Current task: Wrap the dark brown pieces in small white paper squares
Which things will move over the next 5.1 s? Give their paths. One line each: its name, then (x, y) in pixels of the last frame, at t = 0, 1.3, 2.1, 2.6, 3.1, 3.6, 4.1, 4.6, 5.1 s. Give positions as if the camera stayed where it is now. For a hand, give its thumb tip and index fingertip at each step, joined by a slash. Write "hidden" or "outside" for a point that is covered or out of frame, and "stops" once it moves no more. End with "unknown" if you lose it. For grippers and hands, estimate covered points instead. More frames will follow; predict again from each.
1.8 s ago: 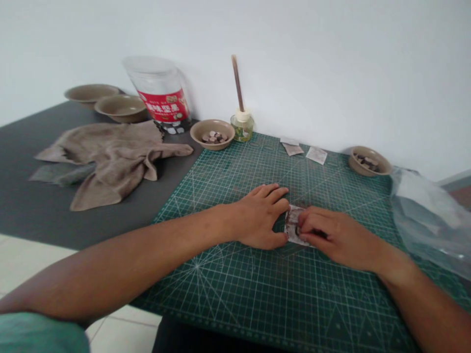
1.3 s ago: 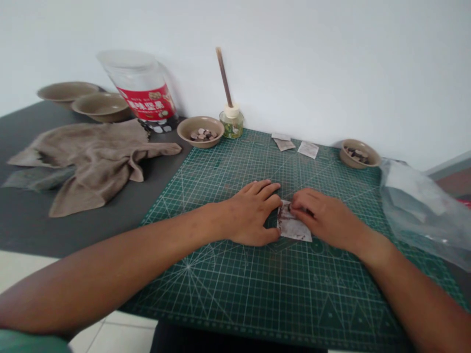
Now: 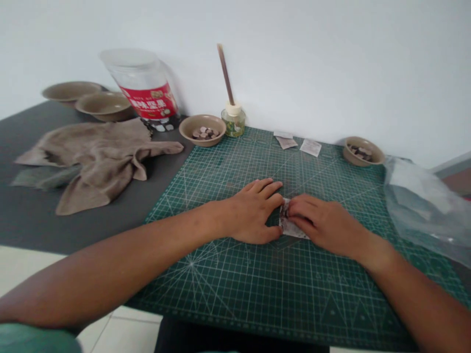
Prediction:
small dark brown piece: (287, 213) (301, 218) (297, 226) (285, 212) (298, 208) (283, 218) (295, 202) (294, 212) (279, 293)
right hand: (299, 219)/(296, 221) (300, 222)/(302, 226) (299, 226)/(301, 230) (295, 216)/(293, 218) (298, 215)/(299, 218) (294, 219)/(293, 222) (299, 214)/(298, 216) (299, 217)/(296, 212) (283, 318)/(282, 291)

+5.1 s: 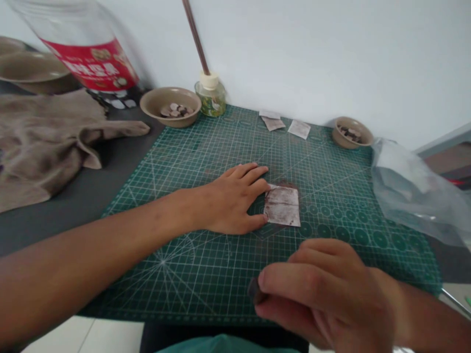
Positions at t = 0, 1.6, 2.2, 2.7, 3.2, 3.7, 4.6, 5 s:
small dark brown piece: (256, 291) hidden (277, 198) (271, 208) (269, 196) (273, 193) (278, 203) (272, 200)

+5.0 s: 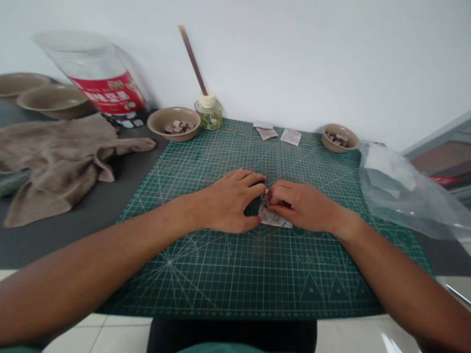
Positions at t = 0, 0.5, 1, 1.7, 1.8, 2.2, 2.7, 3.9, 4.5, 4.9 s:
small dark brown piece: (267, 203) (272, 198) (271, 201) (265, 213) (268, 201) (273, 208) (273, 206) (266, 205) (279, 193) (279, 200)
right hand: (271, 208)/(276, 210) (276, 203)/(280, 206) (275, 205)/(279, 208) (271, 214)/(271, 216) (272, 208)/(273, 209) (279, 213)/(277, 214) (278, 209)/(275, 210) (273, 206)/(276, 210) (278, 201)/(281, 204) (279, 204)/(281, 207)

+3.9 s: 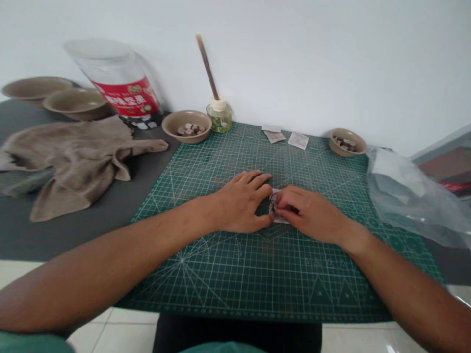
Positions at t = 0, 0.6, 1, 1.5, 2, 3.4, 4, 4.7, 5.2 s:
small dark brown piece: (275, 207) (288, 195) (288, 202) (279, 211) (281, 195) (280, 204) (287, 200) (289, 195) (279, 211)
right hand: (281, 208)/(285, 212) (287, 203)/(289, 206) (287, 206)/(290, 209) (284, 209)/(287, 213) (287, 203)/(287, 206) (288, 204)/(286, 206) (287, 205)/(286, 205) (289, 202)/(289, 204) (285, 208)/(284, 212)

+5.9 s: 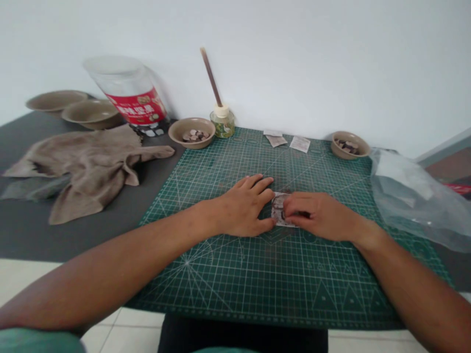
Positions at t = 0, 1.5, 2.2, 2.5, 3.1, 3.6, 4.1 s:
small dark brown piece: (284, 214) (280, 216) (283, 215) (285, 216) (288, 191) (293, 212) (279, 210)
right hand: (285, 211)/(286, 215) (287, 212)/(287, 216) (289, 213)/(289, 215) (290, 211)/(289, 214) (292, 202)/(293, 204) (293, 213)/(296, 215) (289, 211)/(290, 215)

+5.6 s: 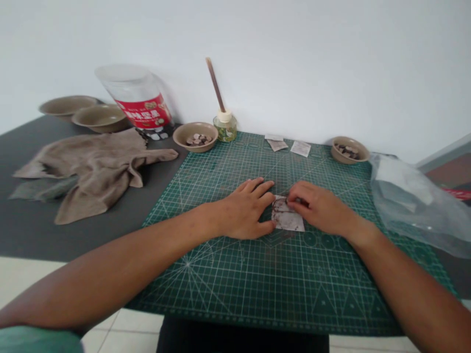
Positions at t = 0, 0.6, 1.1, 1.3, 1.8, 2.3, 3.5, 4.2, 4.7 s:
small dark brown piece: (287, 201) (285, 224) (291, 199) (282, 221) (290, 200) (282, 219) (291, 200) (290, 198) (286, 225)
right hand: (293, 210)/(294, 213) (292, 220)/(294, 223) (294, 209)/(294, 211) (291, 217)/(291, 221) (290, 209)/(289, 212) (289, 215)/(287, 219) (292, 211)/(292, 212) (293, 209)/(293, 210) (293, 220)/(294, 223)

